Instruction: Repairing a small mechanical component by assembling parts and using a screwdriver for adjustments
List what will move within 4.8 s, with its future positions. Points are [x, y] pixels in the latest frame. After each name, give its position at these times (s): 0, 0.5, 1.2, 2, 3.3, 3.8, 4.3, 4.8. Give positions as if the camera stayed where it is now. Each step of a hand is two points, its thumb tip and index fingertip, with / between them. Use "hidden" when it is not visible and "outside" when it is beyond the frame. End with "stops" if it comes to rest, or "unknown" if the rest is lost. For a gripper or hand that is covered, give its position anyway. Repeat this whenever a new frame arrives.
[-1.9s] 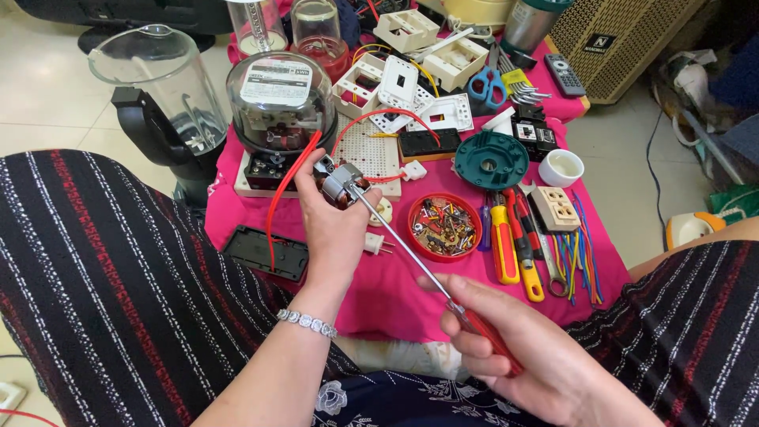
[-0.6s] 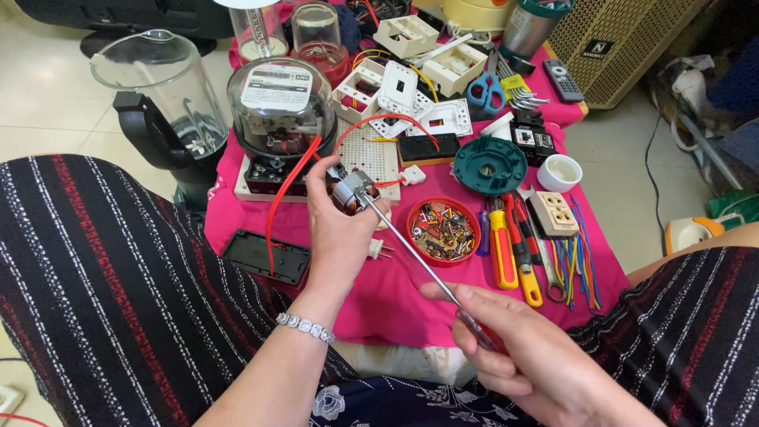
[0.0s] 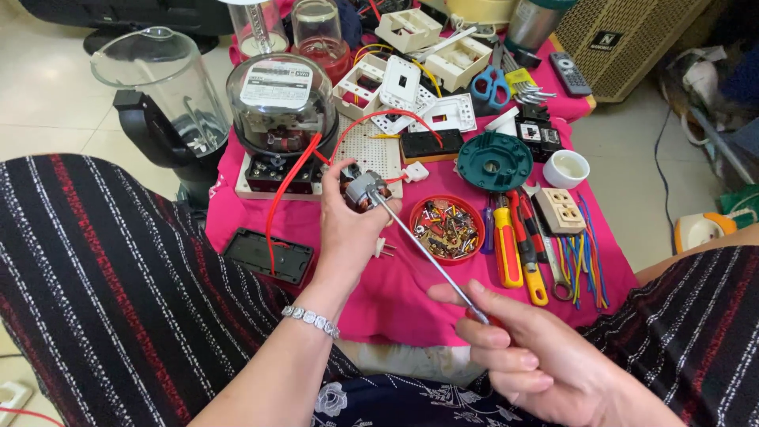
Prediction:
small metal electric motor: [364, 189] [347, 191] [355, 198] [367, 193] [356, 203] [390, 217] [424, 269] [425, 273]
long red-handled screwdriver: [451, 285] [458, 263] [447, 279] [445, 278] [550, 183] [533, 225] [520, 217] [493, 202]
left hand: [391, 207]/[352, 162] [376, 199]/[334, 169] [329, 170]/[357, 175] [347, 175]/[357, 173] [338, 175]/[348, 182] [411, 222]/[383, 189] [438, 258]/[420, 252] [439, 264]/[406, 255]
right hand: [482, 288]/[437, 293] [471, 293]/[445, 298] [452, 300]/[431, 301] [464, 289]/[423, 294] [558, 196]/[534, 197] [537, 223]/[537, 213] [481, 207]/[476, 203] [409, 217]/[407, 212]

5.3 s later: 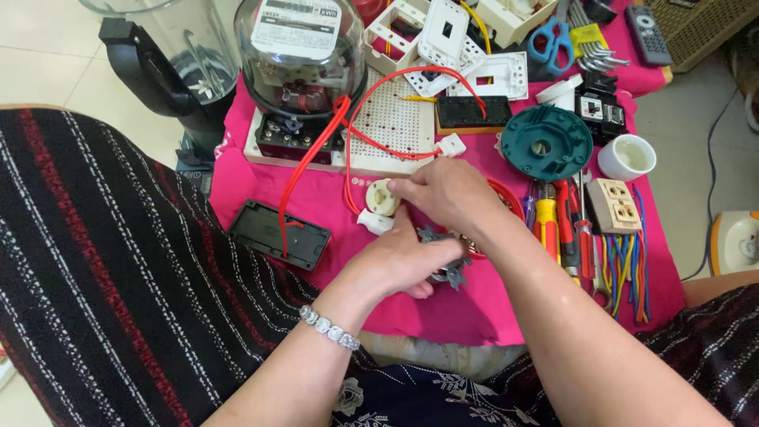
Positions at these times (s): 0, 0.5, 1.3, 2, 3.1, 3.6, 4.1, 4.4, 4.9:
small metal electric motor: [444, 261] [439, 251] [450, 255] [454, 252] [460, 245] [432, 209] [426, 213] [436, 219] [433, 219]
dark teal round plastic housing: [546, 142] [539, 143] [407, 124] [400, 126] stops
white round mounting plate: hidden hidden [518, 150] [519, 131] [508, 146] [496, 148] [442, 205] [447, 206] [447, 209]
cream plastic ring: hidden hidden [517, 144] [505, 146] [479, 161] stops
left hand: [461, 256]/[399, 216] [457, 241]/[430, 239] [469, 242]/[420, 232] [479, 239]/[422, 230] [486, 211]/[468, 227] [477, 223]/[444, 205] [464, 242]/[429, 200] [458, 250]/[449, 197] [459, 246]/[428, 191]
right hand: [391, 191]/[403, 198] [542, 146]/[602, 133] [431, 122]/[443, 130] [513, 149]/[519, 143] [519, 157]/[513, 159] [520, 186]/[514, 173] [465, 236]/[456, 231] [497, 206]/[505, 174] [467, 219]/[460, 203]

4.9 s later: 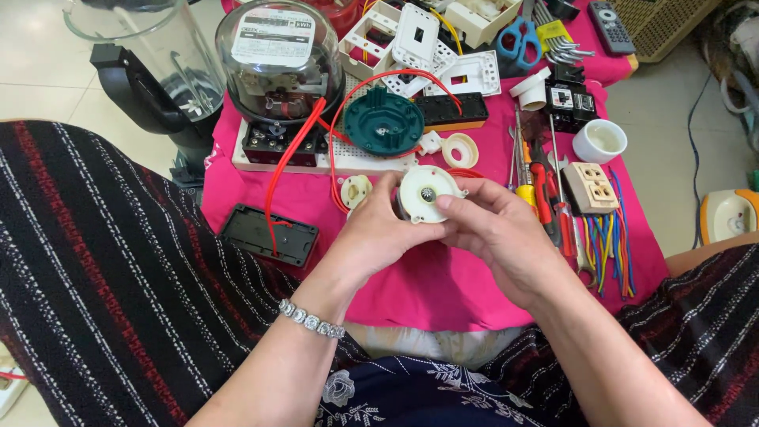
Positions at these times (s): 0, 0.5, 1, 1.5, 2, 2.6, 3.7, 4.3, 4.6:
left hand: [442, 231]/[412, 182] [457, 237]/[426, 172] [443, 233]/[434, 178] [461, 229]/[428, 169] [450, 223]/[430, 170] [454, 221]/[430, 160] [426, 182]/[432, 160] [427, 175]/[430, 163] [426, 178]/[422, 167]
right hand: [447, 203]/[441, 190] [442, 191]/[448, 184] [432, 196]/[446, 165] [442, 197]/[450, 165] [440, 196]/[449, 167] [446, 199]/[456, 166] [439, 204]/[452, 169] [435, 207]/[448, 166] [441, 203]/[447, 169]

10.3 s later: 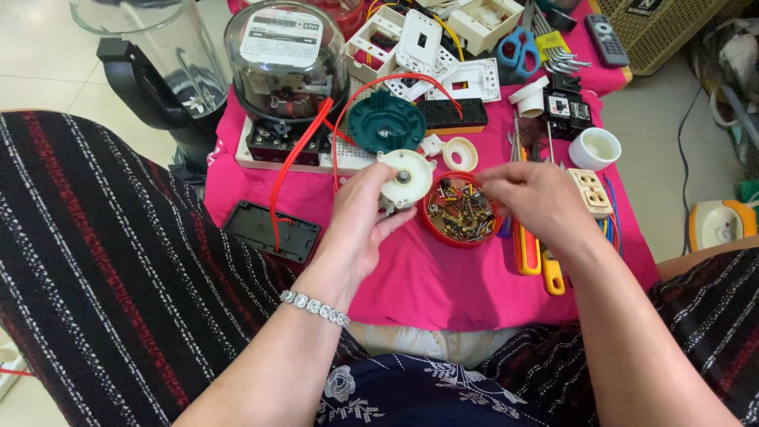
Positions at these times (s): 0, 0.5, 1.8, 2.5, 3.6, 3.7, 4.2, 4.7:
small metal electric motor: [397, 198] [413, 209] [413, 205] [403, 198] [401, 207] stops
white round mounting plate: [404, 177] [423, 185] [420, 181] [404, 172] [403, 182] stops
left hand: [397, 163]/[393, 160] [417, 175]/[410, 164] [417, 170]/[406, 159] [396, 160]/[393, 164] [396, 169]/[393, 176] stops
right hand: [487, 191]/[482, 177] [436, 185]/[436, 161] [434, 180]/[435, 156] [462, 220]/[441, 211] [481, 203]/[458, 199] [475, 208]/[451, 202] [486, 205]/[455, 194] [484, 201]/[454, 187]

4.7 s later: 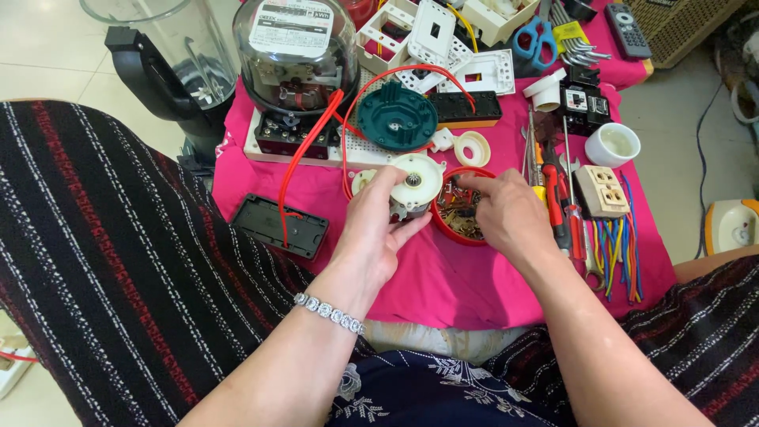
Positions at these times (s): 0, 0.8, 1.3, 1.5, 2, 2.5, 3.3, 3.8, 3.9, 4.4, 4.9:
small metal electric motor: [410, 205] [410, 205] [410, 207] [409, 207] [409, 206] [411, 205] [410, 204] [410, 208] [410, 209] [416, 211] [424, 214]
white round mounting plate: [414, 179] [415, 180] [416, 180] [415, 181] [415, 179] [415, 178] [415, 177] [417, 182] [417, 183] [425, 188] [437, 194]
tiny screw: hidden hidden hidden hidden hidden hidden hidden [470, 147] [470, 149] [462, 159] [443, 176]
left hand: [406, 166]/[402, 173] [407, 165]/[402, 172] [407, 165]/[404, 172] [407, 166]/[404, 172] [406, 167]/[404, 173] [407, 166]/[405, 171] [407, 163]/[405, 171] [408, 167]/[406, 174] [408, 167]/[406, 174] [416, 172]/[415, 175] [434, 182]/[430, 171]
right hand: [493, 200]/[463, 185] [509, 198]/[479, 188] [501, 200]/[470, 190] [498, 203]/[463, 191] [499, 201]/[468, 187] [483, 198]/[467, 191] [468, 196]/[470, 193] [484, 153]/[484, 145] [484, 150]/[478, 143] [476, 159]/[467, 146] [452, 183]/[448, 171]

